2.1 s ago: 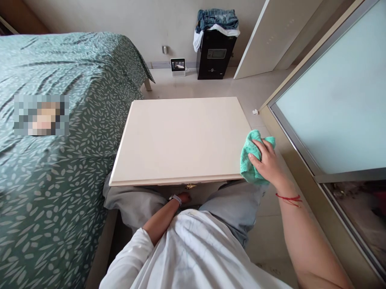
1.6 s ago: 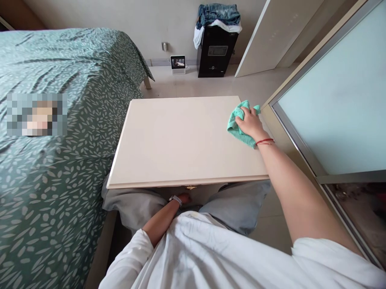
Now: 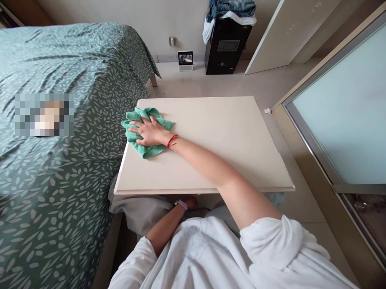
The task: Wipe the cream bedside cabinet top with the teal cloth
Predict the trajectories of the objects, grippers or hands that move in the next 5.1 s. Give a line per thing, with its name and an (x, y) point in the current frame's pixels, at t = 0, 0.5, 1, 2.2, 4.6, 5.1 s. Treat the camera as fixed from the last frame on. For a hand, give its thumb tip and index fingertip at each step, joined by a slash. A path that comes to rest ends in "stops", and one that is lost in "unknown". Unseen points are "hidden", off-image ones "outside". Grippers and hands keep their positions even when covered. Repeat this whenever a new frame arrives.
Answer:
teal cleaning cloth: (146, 132) (210, 113) (251, 121) (141, 141) (145, 142) (165, 143)
right hand: (140, 137)/(128, 130) (197, 116)/(193, 105) (241, 114)/(243, 109) (126, 155)/(119, 141) (130, 150)/(125, 137) (153, 149)/(145, 135)

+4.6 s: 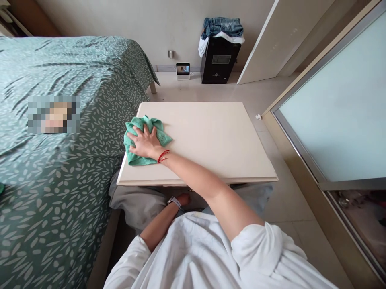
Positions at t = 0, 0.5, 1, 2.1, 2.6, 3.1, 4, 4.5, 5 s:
teal cleaning cloth: (145, 140) (164, 142) (236, 127) (196, 146) (138, 153) (198, 145) (205, 154) (148, 163) (193, 165)
right hand: (132, 146)/(128, 135) (153, 147)/(146, 134) (223, 124)/(222, 115) (182, 146)/(181, 132) (127, 163)/(118, 151) (185, 147)/(181, 133) (191, 151)/(194, 137) (136, 175)/(127, 161) (186, 180)/(173, 164)

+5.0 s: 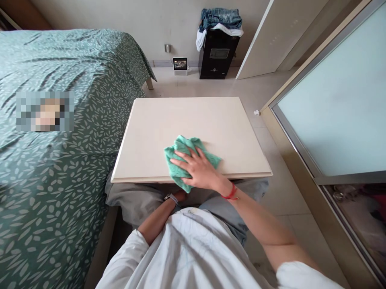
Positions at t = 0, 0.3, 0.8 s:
teal cleaning cloth: (189, 162) (240, 163) (244, 135)
right hand: (181, 177)/(168, 161) (226, 172)/(219, 156) (230, 133)/(230, 121)

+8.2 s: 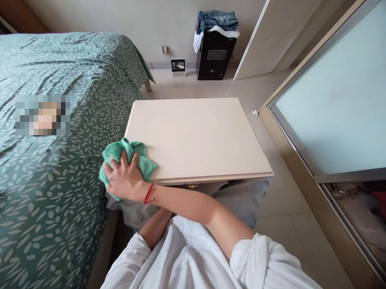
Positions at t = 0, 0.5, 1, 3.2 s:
teal cleaning cloth: (126, 165) (154, 168) (234, 166) (136, 133)
right hand: (107, 180)/(106, 162) (149, 186)/(134, 173) (218, 178)/(212, 163) (128, 141)/(119, 133)

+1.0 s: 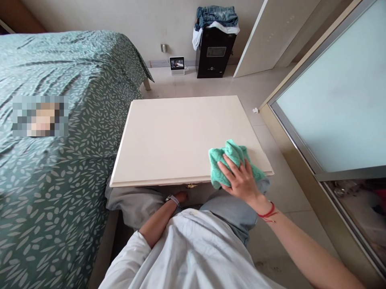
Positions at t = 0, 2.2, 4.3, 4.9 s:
teal cleaning cloth: (233, 165) (134, 133) (133, 153) (219, 127)
right hand: (218, 178)/(212, 163) (127, 141)/(117, 133) (121, 160)/(113, 151) (206, 126)/(205, 115)

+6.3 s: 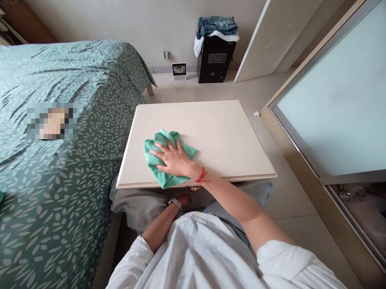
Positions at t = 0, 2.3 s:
teal cleaning cloth: (169, 157) (163, 115)
right hand: (156, 165)/(149, 151) (153, 115)/(153, 109)

